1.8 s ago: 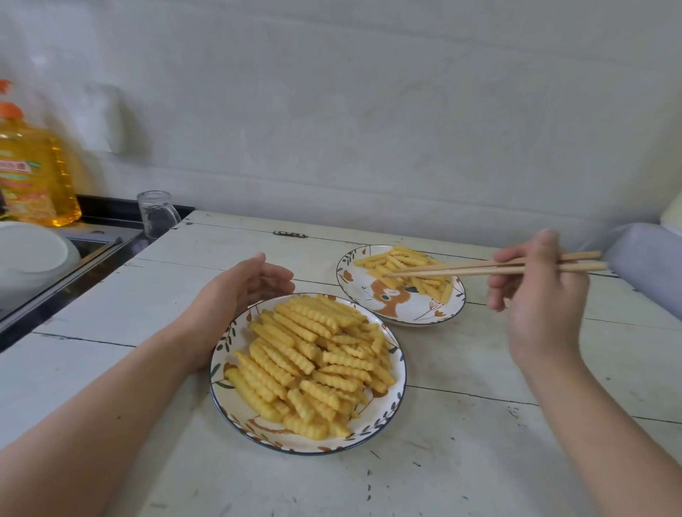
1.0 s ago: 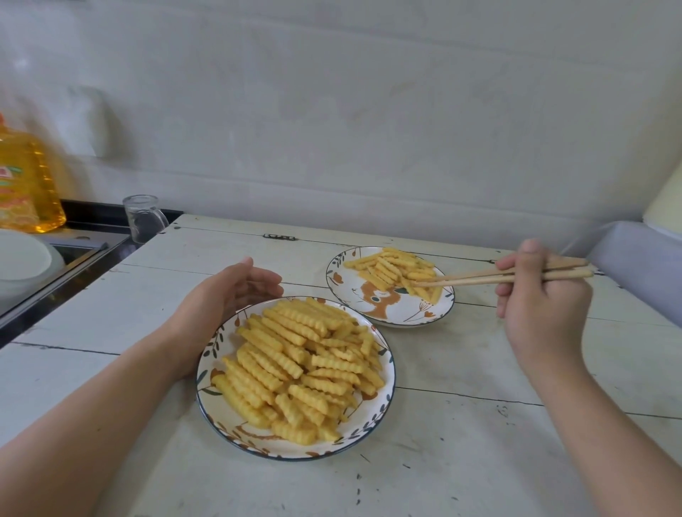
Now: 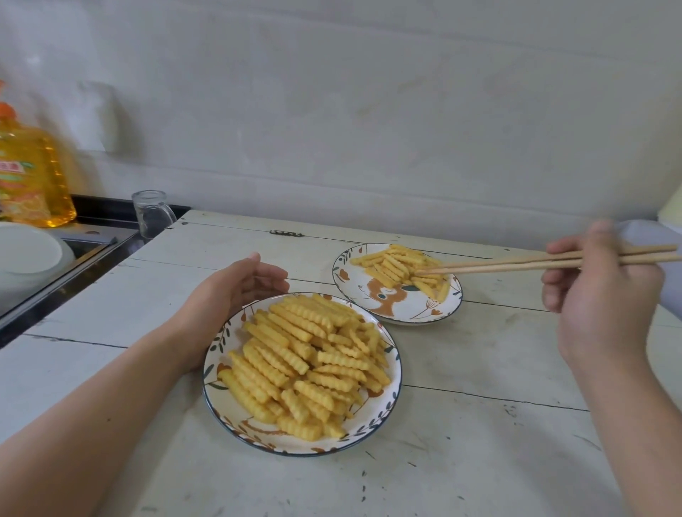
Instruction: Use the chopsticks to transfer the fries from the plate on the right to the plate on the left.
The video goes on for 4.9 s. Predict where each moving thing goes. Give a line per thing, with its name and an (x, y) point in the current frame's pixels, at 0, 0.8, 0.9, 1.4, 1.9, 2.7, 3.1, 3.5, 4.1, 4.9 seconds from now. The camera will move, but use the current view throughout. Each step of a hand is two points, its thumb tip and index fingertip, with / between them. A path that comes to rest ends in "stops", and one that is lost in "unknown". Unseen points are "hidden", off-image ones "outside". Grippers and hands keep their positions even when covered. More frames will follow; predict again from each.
pair of wooden chopsticks: (543, 263) (520, 274) (537, 269) (537, 269) (490, 279) (475, 279) (485, 289) (510, 272) (492, 266) (516, 266)
right hand: (603, 217)/(556, 253) (562, 233)/(521, 267) (598, 222)/(547, 262) (617, 201)/(570, 255) (493, 237)/(508, 282) (535, 221)/(489, 274) (542, 219)/(497, 273) (540, 233)/(504, 262) (530, 235)/(486, 262) (551, 236)/(515, 259)

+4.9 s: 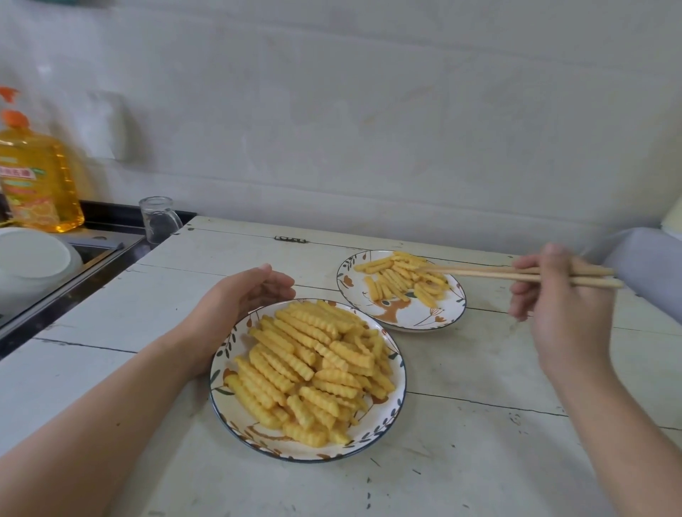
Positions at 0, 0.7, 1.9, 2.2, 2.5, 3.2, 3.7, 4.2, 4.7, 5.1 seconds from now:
pair of wooden chopsticks: (520, 274) (493, 281) (484, 320) (516, 264) (473, 293) (492, 291) (500, 280) (455, 307) (463, 291) (468, 295)
long crinkle-cut fry: hidden hidden (323, 400) (338, 395) stops
crinkle-cut fry: hidden hidden hidden hidden hidden (382, 304) (360, 290) (305, 321) hidden hidden
crinkle-cut fry: hidden hidden hidden hidden hidden hidden hidden hidden (374, 296) (313, 310)
right hand: (555, 245)/(519, 267) (528, 246)/(490, 276) (541, 239)/(493, 303) (576, 222)/(532, 257) (488, 255)/(461, 287) (514, 254)/(485, 284) (596, 229)/(537, 273) (492, 246)/(455, 303) (480, 258)/(451, 284) (553, 239)/(481, 290)

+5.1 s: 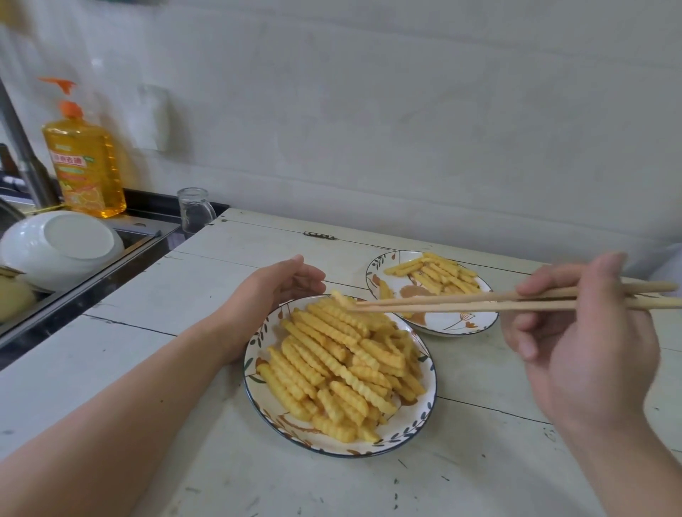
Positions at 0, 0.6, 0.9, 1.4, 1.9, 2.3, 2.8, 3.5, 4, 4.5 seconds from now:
pair of wooden chopsticks: (514, 302) (529, 293) (504, 304) (488, 296) (478, 293) (510, 290) (522, 280) (530, 291) (519, 284) (575, 291)
crinkle-cut fry: hidden hidden hidden hidden hidden hidden (415, 301) (414, 301) (367, 292) hidden
right hand: (612, 248)/(530, 297) (580, 257)/(526, 284) (530, 266)/(493, 296) (554, 252)/(493, 288) (504, 262)/(475, 288) (544, 256)/(505, 280) (591, 241)/(527, 275) (568, 251)/(527, 282) (595, 239)/(535, 281) (617, 250)/(568, 279)

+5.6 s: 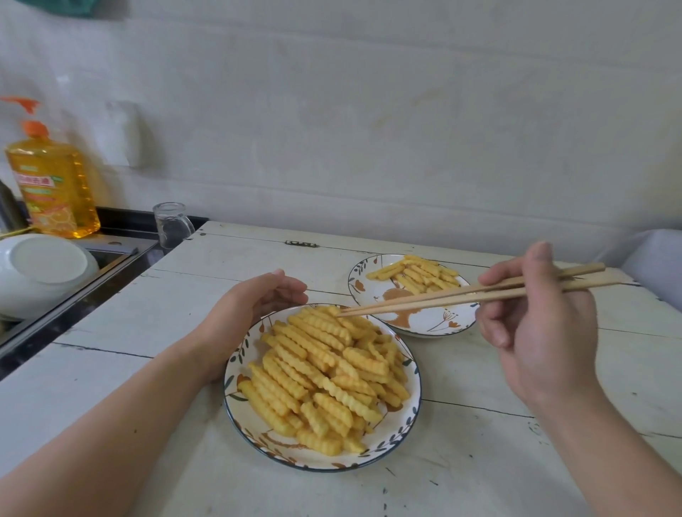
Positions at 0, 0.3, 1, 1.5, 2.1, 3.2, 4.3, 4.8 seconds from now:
pair of wooden chopsticks: (477, 294) (517, 283) (495, 286) (471, 300) (455, 239) (458, 195) (435, 228) (382, 235)
long crinkle-cut fry: (387, 270) (387, 270) (387, 270) (387, 270) (386, 264) (360, 319) (342, 335) (342, 335)
crinkle-cut fry: hidden (407, 285) (406, 300) (326, 338) hidden hidden hidden hidden
crinkle-cut fry: hidden hidden hidden hidden hidden hidden (388, 274) (312, 358)
right hand: (544, 240)/(490, 286) (554, 249)/(514, 275) (535, 248)/(493, 279) (539, 246)/(486, 291) (479, 198)/(456, 225) (504, 96)/(483, 159) (453, 185)/(432, 223) (382, 152)/(382, 216)

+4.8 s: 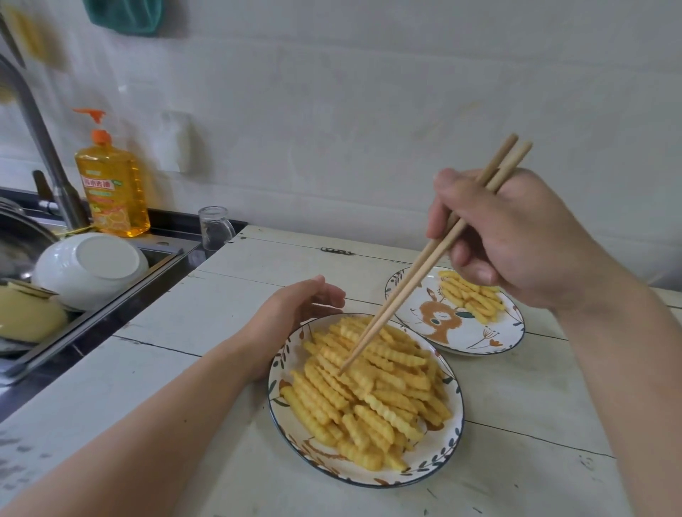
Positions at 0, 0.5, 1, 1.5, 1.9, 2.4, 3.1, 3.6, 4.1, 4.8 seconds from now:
pair of wooden chopsticks: (435, 253) (569, 242) (545, 293) (572, 290) (544, 323) (581, 295) (609, 284) (513, 309) (602, 294) (559, 304)
short crinkle-cut fry: hidden hidden hidden (414, 310) (384, 396) stops
right hand: (439, 169)/(437, 234) (615, 205)/(575, 239) (562, 265)/(529, 286) (661, 231)/(610, 280) (615, 238)/(573, 301) (608, 253)/(566, 284) outside/(634, 276) (599, 239)/(542, 295) (649, 244)/(592, 282) (595, 257)/(551, 294)

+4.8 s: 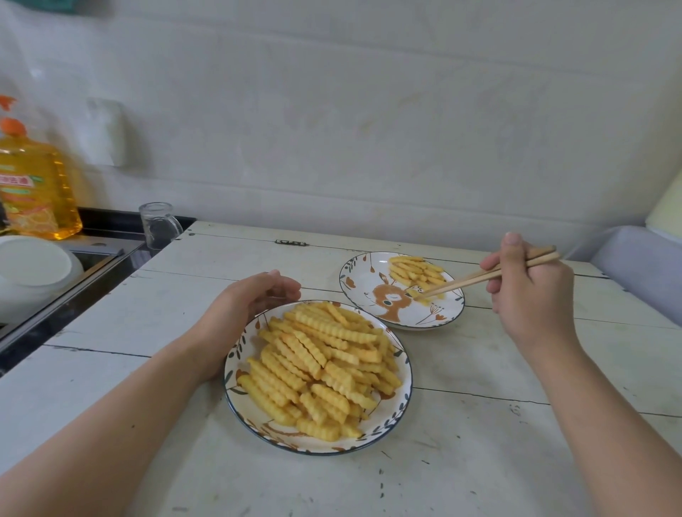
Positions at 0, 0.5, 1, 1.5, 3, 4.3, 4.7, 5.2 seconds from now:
pair of wooden chopsticks: (487, 275) (509, 269) (500, 260) (514, 248) (486, 254) (470, 269) (415, 292) (457, 271)
small crinkle-cut fry: (418, 297) (420, 296) (371, 279) hidden hidden hidden hidden hidden
right hand: (513, 232)/(481, 267) (551, 222)/(507, 261) (572, 207)/(516, 252) (577, 200)/(521, 244) (541, 212)/(497, 250) (549, 210)/(504, 255) (484, 228)/(435, 281) (479, 244)/(455, 265)

